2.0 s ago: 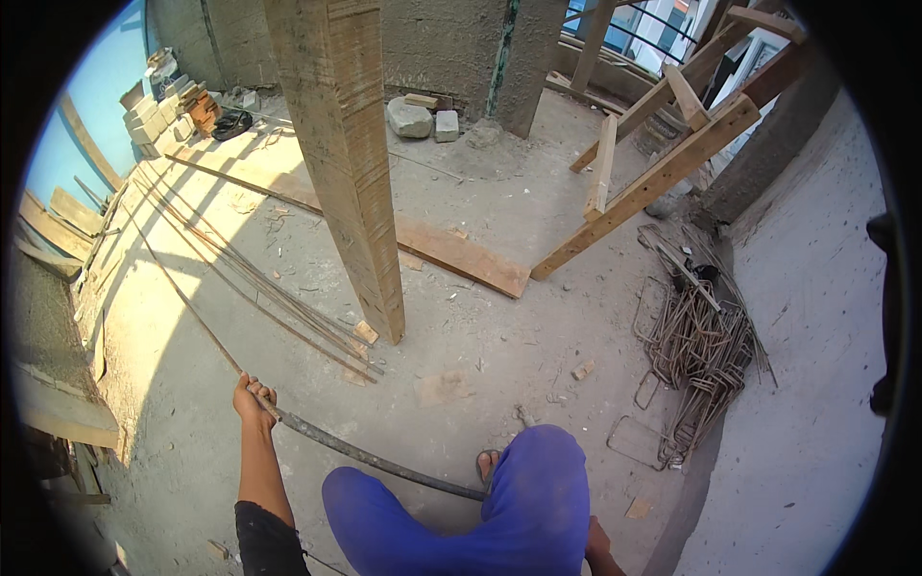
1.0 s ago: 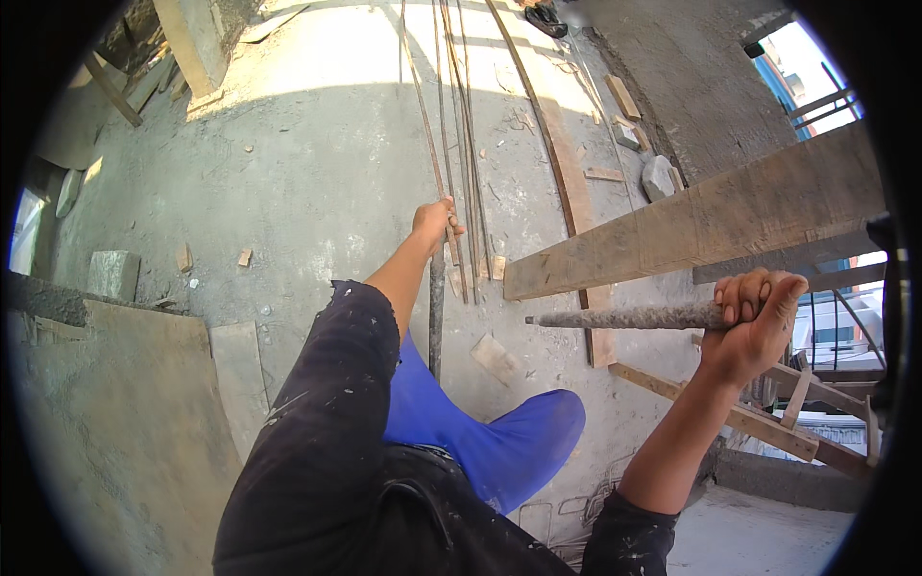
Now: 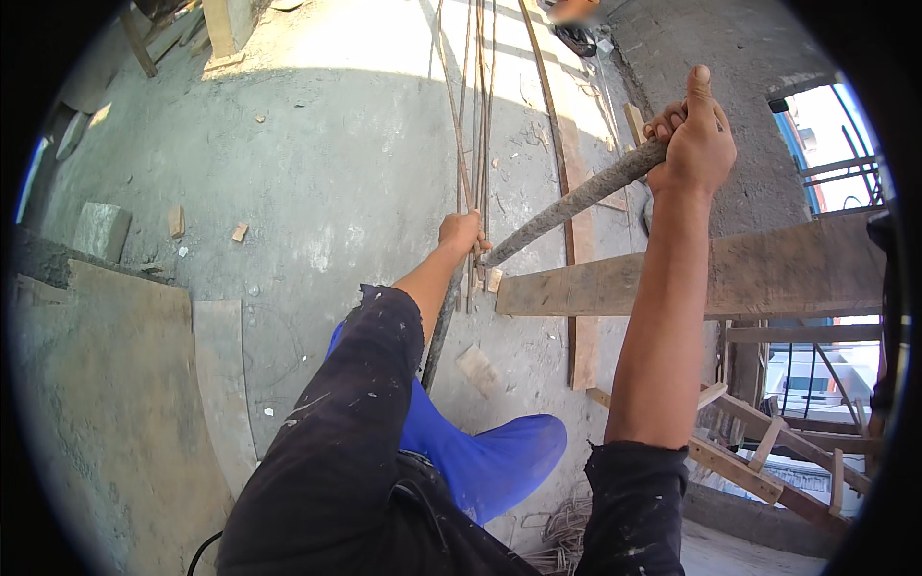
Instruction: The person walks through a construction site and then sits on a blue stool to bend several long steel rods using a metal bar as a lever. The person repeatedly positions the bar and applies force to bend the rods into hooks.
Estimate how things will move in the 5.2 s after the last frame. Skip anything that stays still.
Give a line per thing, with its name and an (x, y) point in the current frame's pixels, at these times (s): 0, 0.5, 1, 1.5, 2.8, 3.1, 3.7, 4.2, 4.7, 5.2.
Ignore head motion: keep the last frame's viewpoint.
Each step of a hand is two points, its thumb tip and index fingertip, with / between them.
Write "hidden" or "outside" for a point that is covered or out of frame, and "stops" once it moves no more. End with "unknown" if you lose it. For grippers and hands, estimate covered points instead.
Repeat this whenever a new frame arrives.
long dark steel bending bar: (444, 324) (442, 327) (435, 324) (438, 338) (447, 343) (455, 316) stops
light grey cement-crusted bending bar: (588, 194) (626, 271) (623, 288) (611, 277) (564, 361) (562, 356) (547, 372) (475, 358) (478, 364) (488, 388)
long rusty steel rod: (455, 122) (461, 117) (461, 116) (464, 130) (473, 148) (490, 127) (494, 106) (464, 95) (456, 106) (471, 106)
left hand: (476, 212)/(479, 228) (476, 210)/(477, 223) (467, 203)/(468, 213) (473, 208)/(475, 217) (493, 211)/(492, 226) (539, 310)/(524, 328) (552, 360)/(547, 371) (494, 386)/(486, 416) (494, 401)/(482, 415) (506, 424)/(476, 432)
right hand: (700, 69)/(686, 106) (753, 216)/(710, 230) (741, 187)/(698, 229) (741, 238)/(719, 261) (677, 511)/(661, 485) (660, 504)/(620, 492) (566, 465)/(568, 456) (459, 476)/(477, 495) (475, 473)/(488, 481) (472, 522)/(492, 519)

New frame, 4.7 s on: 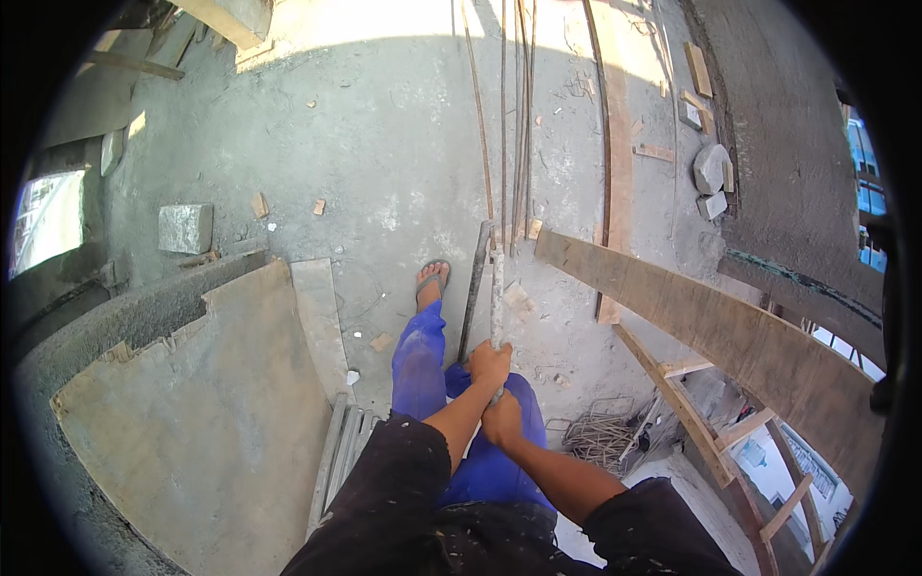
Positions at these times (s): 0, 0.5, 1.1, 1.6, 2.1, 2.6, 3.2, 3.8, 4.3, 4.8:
long dark steel bending bar: (473, 291) (473, 291) (473, 291) (473, 291) (473, 291) (473, 291) (510, 282) (502, 281) (506, 285) (526, 312)
light grey cement-crusted bending bar: (497, 320) (501, 337) (490, 319) (479, 306) (474, 310) (488, 282) (498, 291) (488, 280) (490, 272) (512, 272)
long rusty steel rod: (480, 115) (490, 124) (483, 123) (484, 133) (489, 144) (494, 135) (506, 143) (491, 117) (496, 110) (521, 93)
left hand: (507, 343)/(500, 351) (508, 364)/(491, 364) (496, 349)/(486, 349) (488, 337)/(479, 336) (490, 344)/(480, 344) (493, 319)/(482, 321) (517, 280)/(492, 260) (505, 277)/(488, 264) (508, 278)/(491, 269) (518, 276)/(508, 270)
right hand: (481, 393)/(492, 398) (476, 423)/(491, 422) (466, 397)/(477, 396) (462, 375)/(467, 377) (460, 385)/(466, 383) (460, 354)/(466, 355) (478, 357)/(484, 362) (469, 338)/(487, 332) (466, 327)/(478, 321) (492, 316)/(493, 324)

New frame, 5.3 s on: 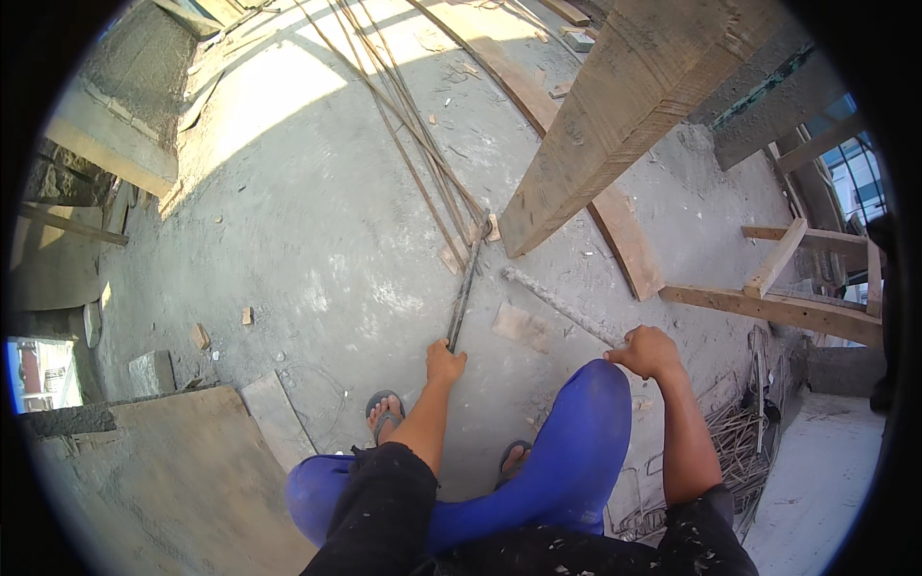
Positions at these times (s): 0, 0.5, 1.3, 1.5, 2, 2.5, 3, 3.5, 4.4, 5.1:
long dark steel bending bar: (460, 310) (456, 317) (331, 360) (337, 385) (381, 340) (512, 332) (499, 328) stops
light grey cement-crusted bending bar: (576, 315) (604, 343) stops
long rusty steel rod: (396, 115) (390, 109) (376, 107) (376, 107) (376, 107) (376, 107) (376, 107) (387, 122) (307, 105) (307, 105)
long rusty steel rod: (393, 132) (393, 132) (393, 132) (393, 132) (393, 132) (393, 132) (393, 132) (393, 132) (389, 159) (301, 120)
left hand: (460, 353)/(442, 337) (458, 351)/(446, 363) (350, 378)/(334, 370) (366, 391)/(366, 389) (432, 359)/(431, 357) (485, 342)/(482, 319) (517, 419)/(508, 387) (476, 449)/(475, 401) (474, 431)/(473, 392) (415, 300)/(391, 282)
right hand: (609, 359)/(633, 360) (628, 380)/(634, 375) (503, 345)/(512, 330) (499, 343)/(509, 320) (460, 381)/(463, 368) (546, 353)/(548, 348) (483, 286)/(486, 288) (462, 239)/(468, 250) (469, 280)/(481, 275) (425, 304)/(440, 306)

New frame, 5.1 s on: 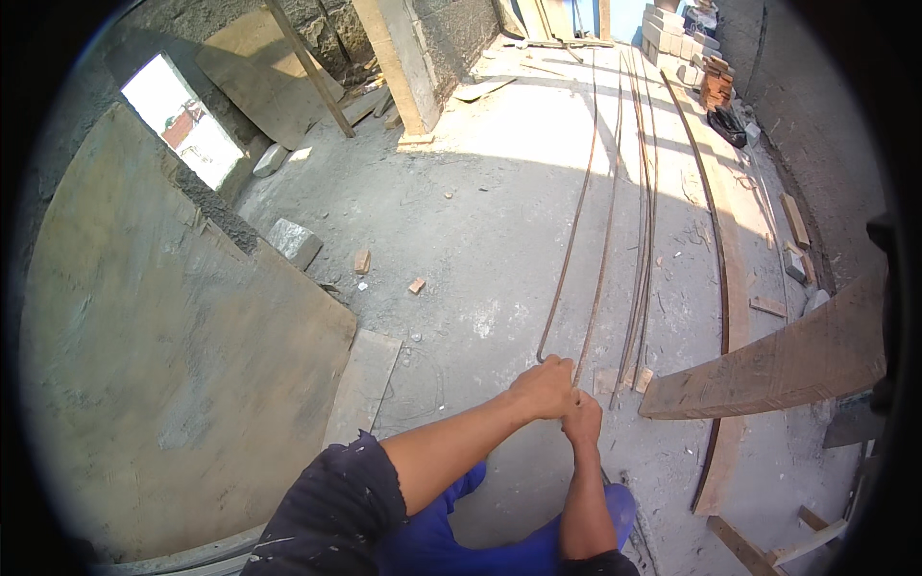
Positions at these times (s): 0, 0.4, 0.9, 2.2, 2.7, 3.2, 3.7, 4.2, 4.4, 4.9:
long dark steel bending bar: (608, 482) (608, 482) (601, 473) (702, 505) (583, 459) (597, 435) (602, 444) (539, 459) (547, 460) (553, 463)
long rusty steel rod: (611, 209) (610, 179) (618, 167) (642, 189) (635, 183) (630, 191) (636, 201) (629, 218) (624, 229) (610, 226)
left hand: (573, 394)/(564, 366) (562, 344)/(560, 355) (568, 323)/(573, 329) (590, 304)/(605, 308) (605, 266)/(633, 279) (611, 270)/(633, 295) (643, 301)/(649, 315) (630, 325)/(631, 334) (614, 330)/(615, 339) (583, 314)/(585, 320)
right hand: (564, 398)/(571, 409) (574, 422)/(553, 429) (615, 470)/(597, 472) (620, 470)/(608, 473) (544, 438)/(558, 448) (584, 424)/(590, 439) (602, 429)/(603, 447) (527, 443)/(525, 461) (527, 443)/(528, 463) (516, 435)/(517, 454)

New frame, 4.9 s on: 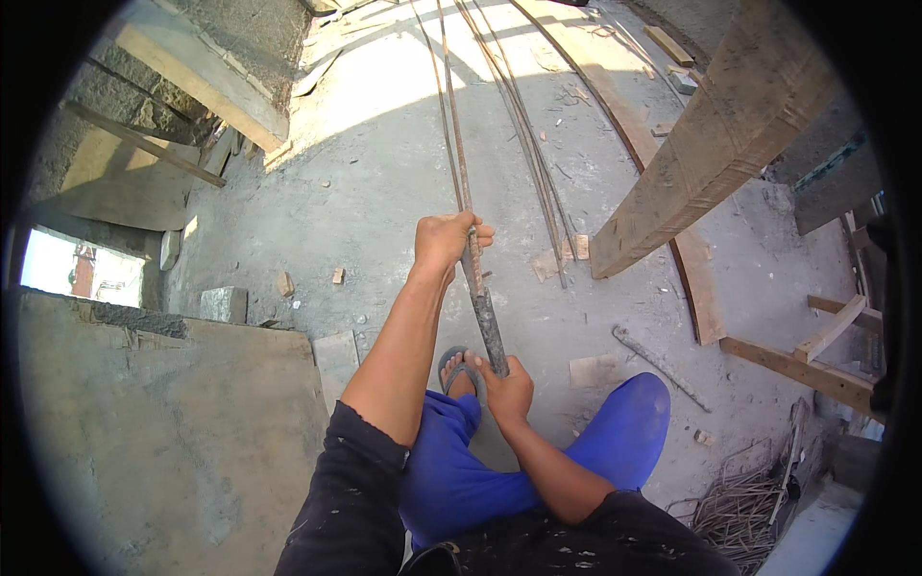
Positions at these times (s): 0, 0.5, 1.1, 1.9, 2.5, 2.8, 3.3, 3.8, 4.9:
long dark steel bending bar: (498, 363) (490, 365) (484, 332) (492, 355) (527, 331) (545, 324) (548, 328) (540, 340) hidden
light grey cement-crusted bending bar: (661, 370) (661, 370) (661, 370) (656, 376) (654, 395) (658, 375) (667, 325) (671, 274) (607, 274)
long rusty steel rod: (457, 130) (462, 121) (469, 127) (467, 137) (478, 126) (480, 122) (492, 132) (509, 145) (504, 144)
left hand: (471, 217)/(478, 222) (478, 209)/(485, 219) (462, 200)/(465, 208) (464, 203)/(467, 211) (517, 195)/(523, 202) (534, 193)/(545, 204) (541, 192)/(554, 207) (546, 203)/(554, 219) (537, 218)/(547, 236)
right hand: (479, 355)/(493, 372) (479, 356)/(483, 372) (479, 323)/(486, 341) (678, 399)/(685, 388) (658, 419)/(668, 430) (662, 400)/(670, 417) (684, 368)/(683, 373) (683, 268)/(698, 293) (625, 253)/(683, 277)

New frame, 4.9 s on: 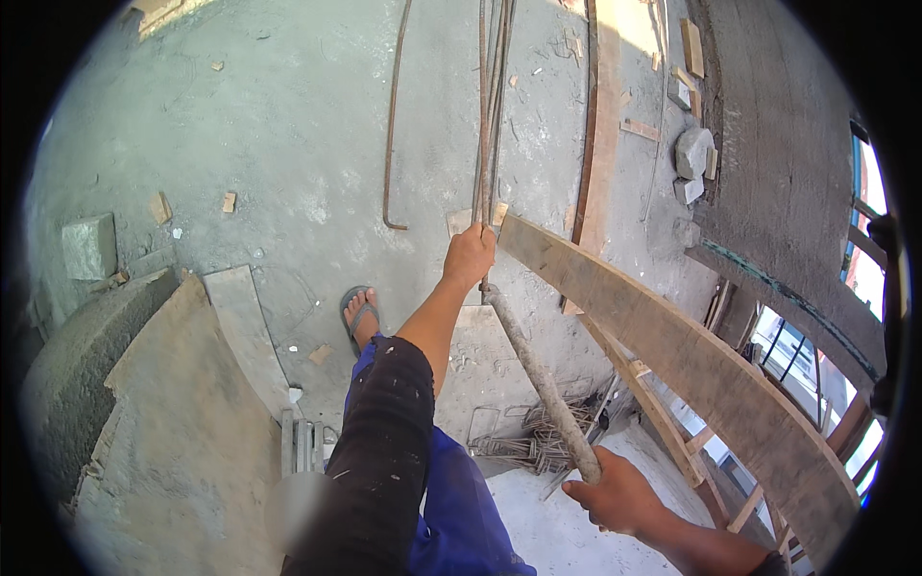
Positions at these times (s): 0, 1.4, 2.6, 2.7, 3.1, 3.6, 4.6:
long dark steel bending bar: hidden hidden (447, 322) (447, 322) (447, 322) (447, 322) (434, 342)
light grey cement-crusted bending bar: (545, 386) (518, 368) (457, 368) (453, 356) (450, 331) (448, 347) (439, 347)
long rusty steel rod: (484, 115) (480, 151) (462, 90) (460, 94) (463, 116) (465, 124) (445, 118)
left hand: (488, 229)/(488, 243) (490, 215)/(489, 233) (467, 384)/(462, 392) (463, 380)/(457, 383) (459, 358)/(451, 359) (459, 353)/(424, 339) (458, 281)/(423, 268)
right hand: (570, 486)/(583, 475) (515, 487)/(521, 474) (444, 455)/(459, 439) (438, 443)/(454, 429) (427, 409)/(444, 394) (425, 412)/(434, 414) (409, 387)/(432, 374)

